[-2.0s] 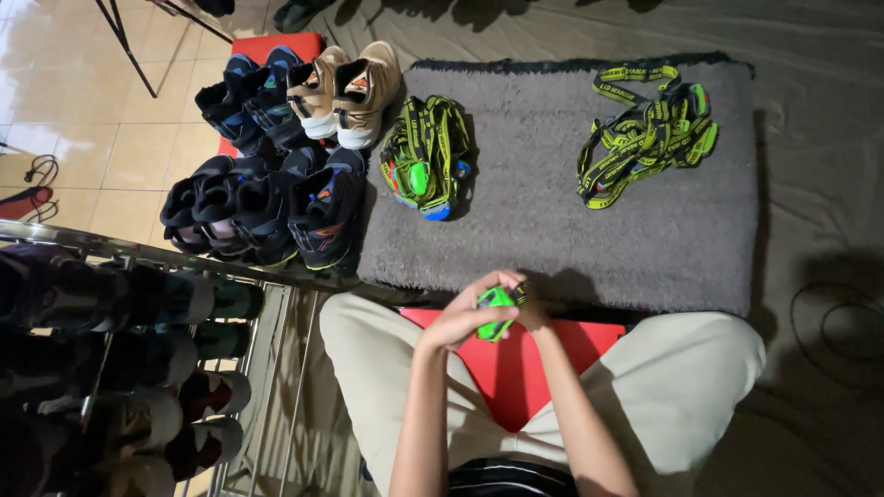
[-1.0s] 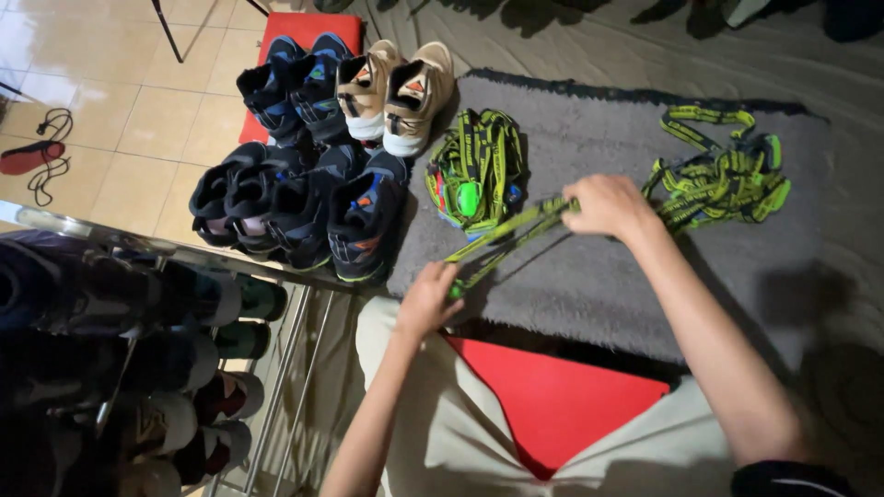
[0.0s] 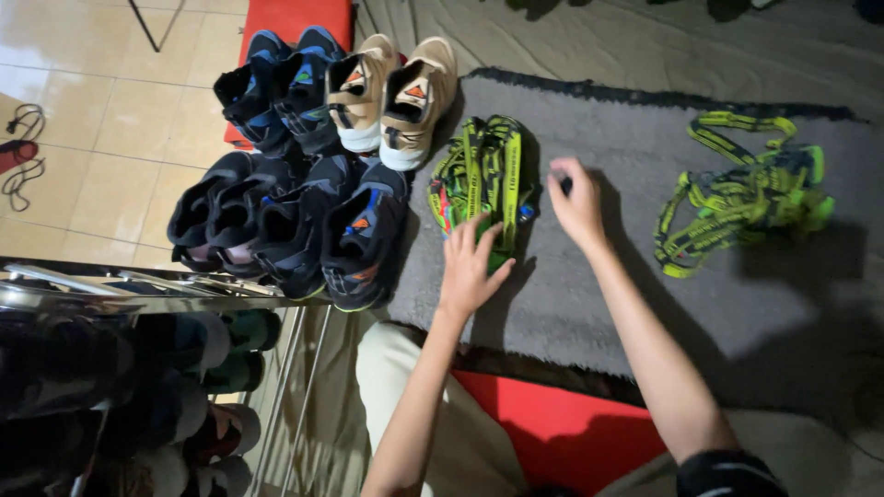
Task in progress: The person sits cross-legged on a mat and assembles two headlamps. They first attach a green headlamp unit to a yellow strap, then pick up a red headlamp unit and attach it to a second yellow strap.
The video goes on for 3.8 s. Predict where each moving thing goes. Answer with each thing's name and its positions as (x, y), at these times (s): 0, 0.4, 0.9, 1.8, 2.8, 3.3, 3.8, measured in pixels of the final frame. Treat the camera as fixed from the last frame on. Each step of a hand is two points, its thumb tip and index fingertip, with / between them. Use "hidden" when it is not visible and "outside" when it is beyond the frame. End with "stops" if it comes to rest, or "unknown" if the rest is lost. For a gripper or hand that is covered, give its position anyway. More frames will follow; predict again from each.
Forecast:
blue headlamp with yellow strap: hidden hidden hidden (726, 267) outside (740, 315) (736, 315)
small black cloth: (564, 184) hidden hidden hidden outside hidden hidden
left hand: (513, 261)/(500, 226) (500, 317)/(476, 286) (522, 356)/(517, 329) (520, 358)/(514, 333) (565, 333)/(579, 318) (620, 331)/(631, 320) (605, 298)/(615, 289)
right hand: (552, 176)/(553, 164) (637, 312)/(642, 297) (660, 277)/(687, 257) (689, 274)/(729, 244) outside (724, 304)/(744, 298) (781, 190)/(812, 173)

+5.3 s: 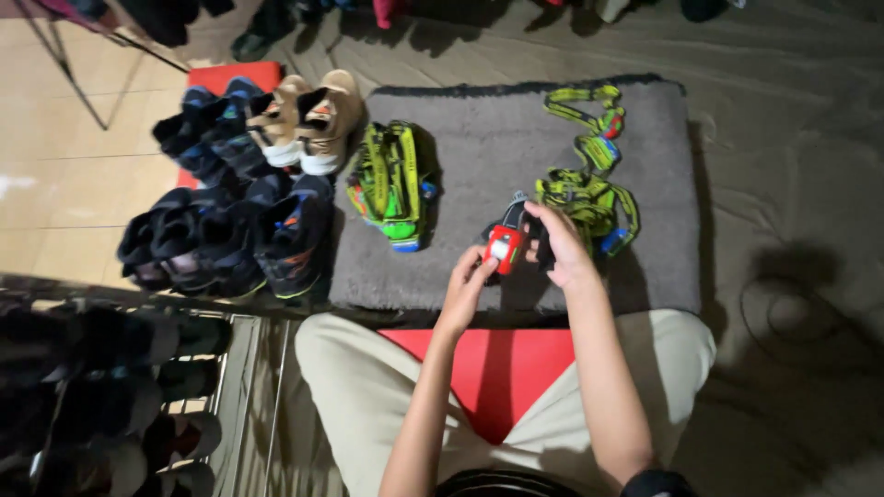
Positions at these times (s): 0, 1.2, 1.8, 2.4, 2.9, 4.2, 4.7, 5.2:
red headlamp with gray strap: (503, 248) (433, 263) (429, 261) (401, 245) (412, 263) (404, 257) (411, 251) (418, 255)
small black cloth: (543, 248) (474, 307) (463, 265) (404, 274) (420, 270) (417, 264) (418, 270) (433, 264)
left hand: (498, 257)/(500, 262) (424, 294)/(416, 258) (395, 273)/(407, 247) (404, 272)/(396, 260) (435, 285)/(407, 255) (416, 276)/(384, 252) (414, 273)/(397, 264) (402, 277)/(403, 268)
right hand: (523, 203)/(530, 215) (435, 288)/(444, 267) (472, 261)/(475, 244) (414, 298)/(401, 280) (437, 299)/(415, 279) (423, 295)/(406, 265) (432, 296)/(414, 267) (448, 289)/(434, 264)

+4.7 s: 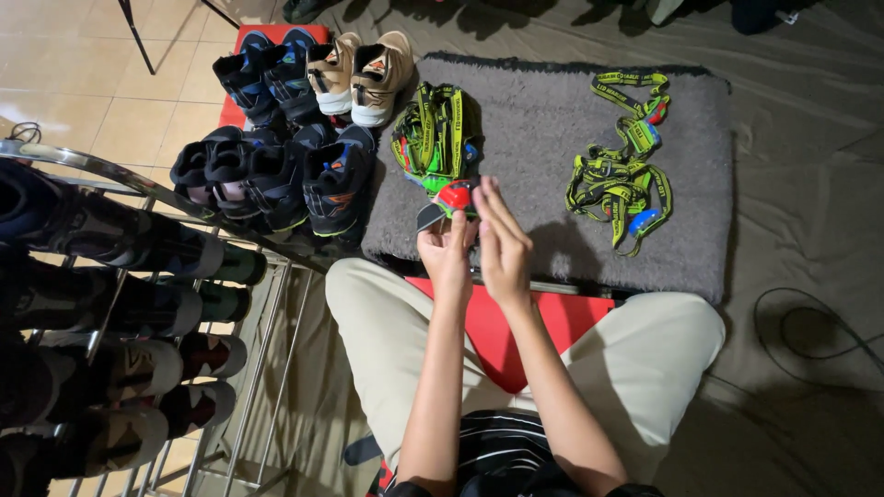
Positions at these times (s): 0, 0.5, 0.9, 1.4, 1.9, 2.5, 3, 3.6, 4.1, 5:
red headlamp with gray strap: (454, 197) (464, 198) (458, 210) (452, 215) (466, 224) (464, 206) (495, 224) (512, 238) (488, 208) (506, 222)
small black cloth: (477, 193) (489, 193) (485, 222) hidden hidden (485, 240) (518, 253) (532, 254) (521, 247) (509, 258)
left hand: (463, 208)/(445, 201) (455, 206)/(453, 202) (437, 212)/(438, 195) (429, 220)/(433, 200) (443, 217)/(449, 204) (437, 213)/(442, 211) (481, 230)/(477, 207) (507, 265)/(496, 234) (495, 233)/(469, 215) (498, 237)/(486, 211)
right hand: (486, 219)/(474, 190) (500, 218)/(490, 193) (495, 215)/(480, 202) (476, 217)/(467, 198) (485, 214)/(474, 196) (502, 213)/(492, 226) (517, 205)/(511, 202) (558, 194)/(541, 227) (547, 199)/(523, 216) (513, 211)/(527, 221)

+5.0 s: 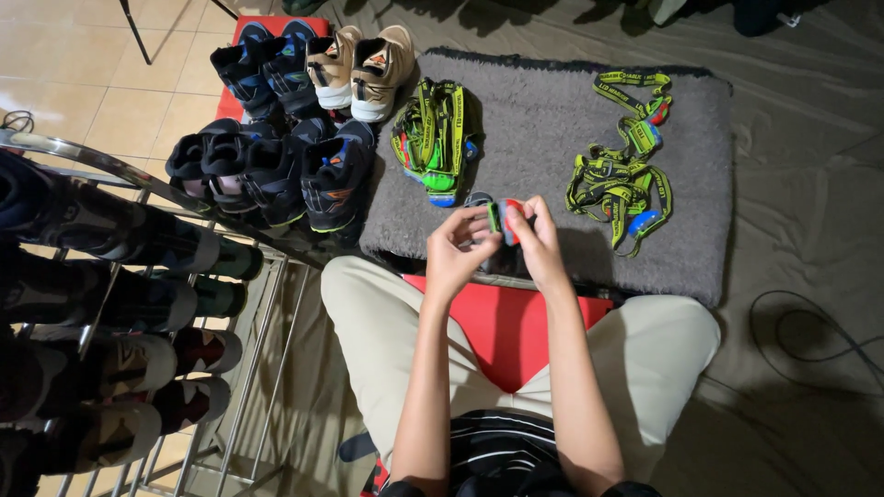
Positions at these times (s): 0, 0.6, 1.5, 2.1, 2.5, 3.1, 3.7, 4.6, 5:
red headlamp with gray strap: (508, 221) (513, 222) (467, 207) (482, 220) (482, 220) (498, 215) (461, 200) (495, 202) (503, 204)
small black cloth: (510, 257) (518, 260) (482, 200) (497, 199) (500, 214) (519, 204) (480, 199) (525, 257) (531, 236)
left hand: (500, 235)/(488, 209) (495, 234)/(483, 217) (470, 225)/(459, 211) (481, 229)/(468, 213) (481, 221)/(470, 211) (479, 216)/(473, 205) (469, 217)/(450, 196) (473, 212)/(467, 188) (487, 222)/(472, 196)
right hand: (515, 210)/(529, 220) (527, 203)/(530, 217) (488, 228)/(467, 211) (499, 219)/(492, 218) (493, 249)/(493, 253) (532, 203)/(533, 200) (482, 218)/(478, 209) (515, 204)/(506, 193) (512, 217)/(520, 195)

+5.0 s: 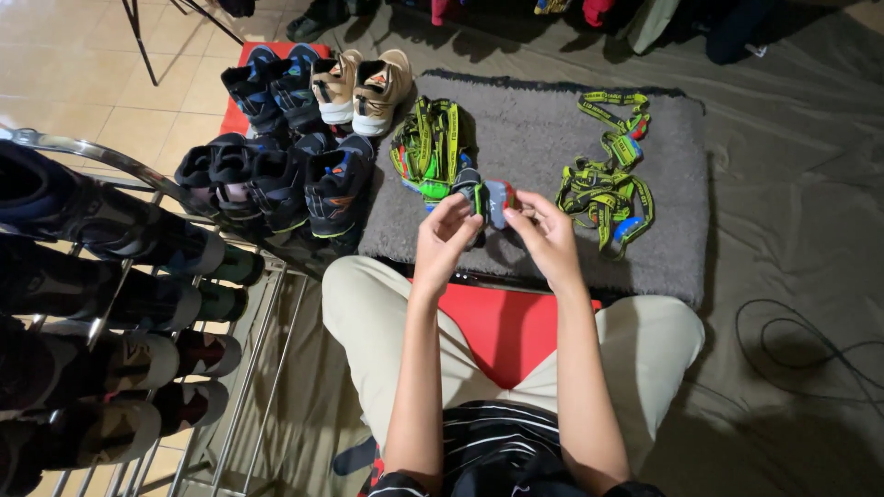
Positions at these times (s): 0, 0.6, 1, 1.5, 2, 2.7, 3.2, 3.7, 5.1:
red headlamp with gray strap: (496, 203) (491, 209) (486, 215) (486, 220) (485, 216) (483, 222) (480, 224) (476, 219) (471, 226)
small black cloth: (522, 232) (512, 236) (508, 245) (506, 255) (501, 267) (504, 264) hidden hidden hidden
left hand: (481, 219)/(468, 196) (498, 233)/(464, 201) (498, 240)/(461, 211) (497, 241)/(472, 220) (490, 234)/(472, 212) (469, 216)/(469, 216) (466, 220)/(465, 222) (459, 223)/(459, 227) (462, 219)/(457, 230)
right hand: (504, 214)/(511, 194) (492, 216)/(500, 201) (492, 222)/(497, 210) (493, 223)/(499, 212) (502, 206)/(491, 193) (477, 236)/(476, 198) (473, 227)/(476, 200) (485, 221)/(483, 200) (467, 229)/(465, 203)

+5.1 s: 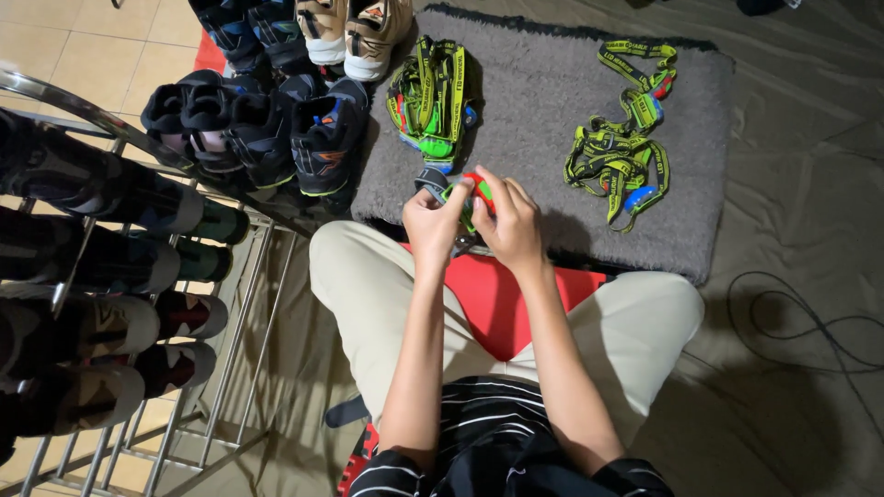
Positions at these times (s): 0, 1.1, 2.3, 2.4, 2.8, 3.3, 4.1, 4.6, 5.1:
red headlamp with gray strap: (478, 193) (497, 179) (491, 159) (484, 153) (481, 164) (464, 149) (476, 157) (472, 157) (483, 169)
small black cloth: hidden (506, 242) (475, 201) (478, 214) (477, 210) (508, 201) (483, 182) (478, 192) (538, 206)
left hand: (468, 184)/(461, 196) (449, 181)/(459, 161) (455, 184)/(461, 173) (446, 177)/(453, 164) (458, 186)/(458, 169) (461, 183)/(445, 163) (462, 181)/(454, 162) (453, 180)/(444, 163) (431, 174)/(451, 158)
right hand: (475, 197)/(474, 168) (523, 168)/(500, 180) (466, 204)/(465, 181) (466, 205)/(462, 191) (467, 190)/(457, 180) (521, 182)/(510, 178) (480, 185)/(469, 172) (494, 185)/(481, 175) (543, 180)/(528, 186)

